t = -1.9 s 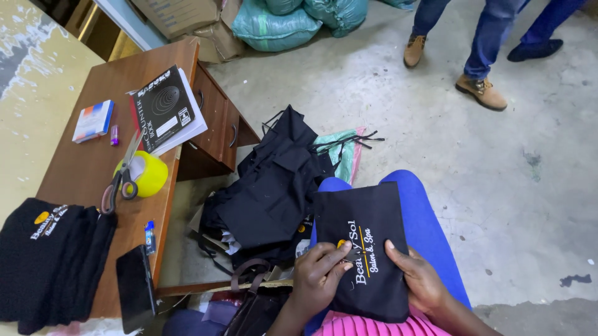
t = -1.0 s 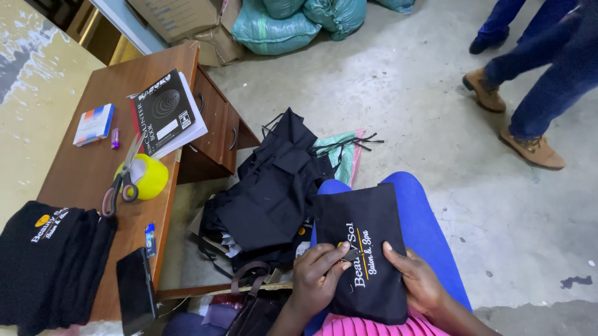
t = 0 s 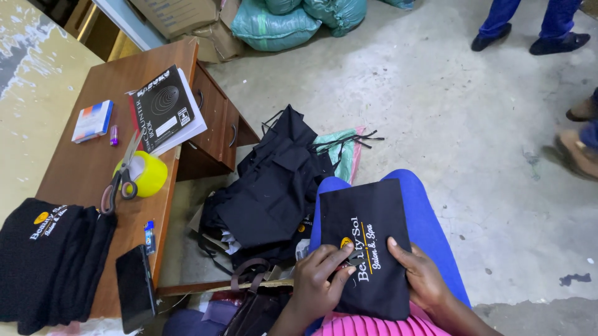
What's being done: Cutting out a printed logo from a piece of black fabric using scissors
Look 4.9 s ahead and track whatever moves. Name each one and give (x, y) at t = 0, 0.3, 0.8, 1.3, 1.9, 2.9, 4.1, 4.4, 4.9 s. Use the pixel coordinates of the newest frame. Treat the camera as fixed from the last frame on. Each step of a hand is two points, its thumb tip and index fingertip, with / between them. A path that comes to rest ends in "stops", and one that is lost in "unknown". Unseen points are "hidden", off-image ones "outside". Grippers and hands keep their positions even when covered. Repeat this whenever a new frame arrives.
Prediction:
left hand: (353, 266)/(351, 245) (354, 266)/(352, 245) (351, 266)/(353, 246) (355, 265)/(354, 243) (355, 261)/(356, 247) (359, 267)/(356, 246) (349, 256)/(346, 240) (348, 254)/(349, 239) (354, 257)/(348, 234)
right hand: (388, 241)/(370, 236) (388, 242)/(369, 238) (387, 243)/(367, 239) (387, 241)/(370, 236) (384, 243)/(369, 240) (389, 247)/(378, 237) (388, 248)/(373, 241) (389, 249)/(372, 240) (388, 258)/(371, 237)

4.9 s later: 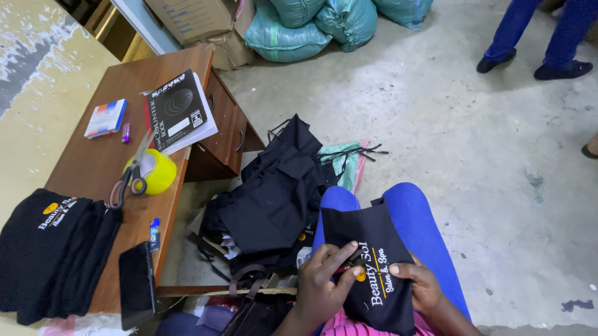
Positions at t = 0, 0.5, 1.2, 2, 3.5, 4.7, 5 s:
left hand: (358, 266)/(354, 242) (354, 261)/(352, 238) (349, 261)/(351, 241) (349, 255)/(349, 242) (355, 270)/(353, 247) (353, 265)/(345, 235) (356, 273)/(345, 242)
right hand: (391, 270)/(374, 248) (413, 259)/(385, 249) (384, 255)/(377, 242) (385, 257)/(378, 245) (393, 256)/(387, 244) (393, 246)/(384, 238) (393, 263)/(371, 253)

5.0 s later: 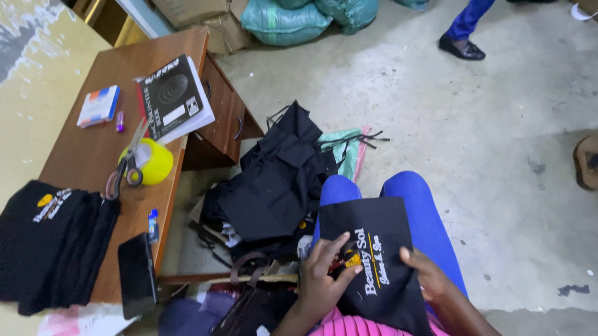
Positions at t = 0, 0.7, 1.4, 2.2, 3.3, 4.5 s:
black fabric piece with embroidered logo: (372, 261) (383, 242) (379, 246) (389, 249) (384, 248) (369, 248)
small red thread snips: (340, 263) (363, 273) (361, 269) (360, 265) (361, 259) hidden
left hand: (359, 266)/(347, 235) (366, 278)/(368, 257) (324, 236)/(323, 214) (357, 268)/(361, 249) (358, 262)/(360, 248) (365, 257)/(380, 239)
right hand: (395, 254)/(373, 244) (395, 259)/(382, 238) (406, 256)/(381, 246) (410, 255)/(384, 248) (401, 255)/(379, 250) (395, 245)/(382, 234)

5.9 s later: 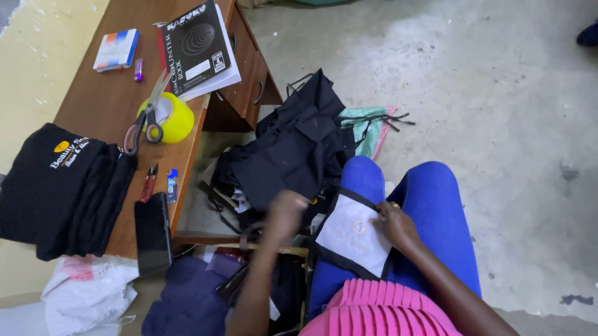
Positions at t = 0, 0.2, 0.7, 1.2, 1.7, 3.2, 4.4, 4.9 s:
torn white backing strips: hidden hidden hidden hidden (410, 214) hidden (384, 226) (405, 243)
left hand: (299, 201)/(302, 201) (351, 220)/(358, 215) (357, 231)/(366, 225) (361, 235)/(365, 228) (347, 227)/(356, 220) (343, 236)/(344, 233) (346, 217)/(350, 218) (339, 219)/(334, 217)
right hand: (375, 222)/(376, 210) (369, 222)/(371, 213) (363, 219)/(366, 217) (359, 221)/(362, 225) (415, 214)/(422, 217) (347, 234)/(359, 227) (397, 196)/(400, 209) (384, 204)/(390, 212)

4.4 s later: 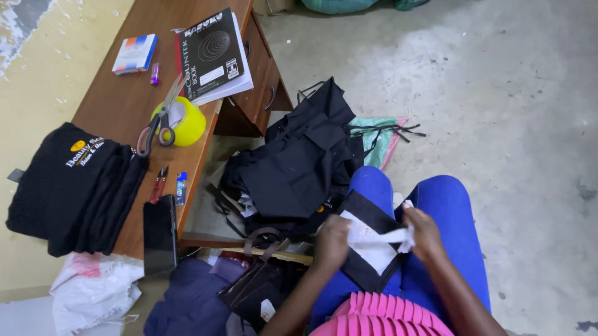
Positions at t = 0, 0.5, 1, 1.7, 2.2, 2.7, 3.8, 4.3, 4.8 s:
black fabric piece with embroidered logo: (368, 243) (367, 240) (378, 234) (381, 234) (380, 232) (381, 233) (383, 227) (378, 227) (377, 229)
large scissors with dark handles: (162, 116) (162, 116) (162, 116) (162, 116) (162, 116) (161, 115) (342, 270) (353, 255) (325, 216)
torn white backing strips: (391, 237) (412, 256) (413, 275) (402, 280) (403, 275) (393, 271) (387, 277) (388, 284) (396, 284)
left hand: (352, 226)/(357, 228) (344, 227)/(340, 225) (362, 240)/(362, 234) (368, 240)/(367, 230) (199, 168)/(204, 169) (171, 129)/(155, 135) (335, 297)/(339, 303) (354, 280)/(356, 288) (327, 243)/(327, 244)
right hand: (405, 207)/(408, 221) (392, 215)/(398, 223) (371, 234)/(376, 239) (366, 239)/(364, 242) (366, 237)/(373, 246) (368, 229)/(372, 246) (375, 229)/(380, 240) (367, 235)/(375, 228) (371, 246)/(372, 235)

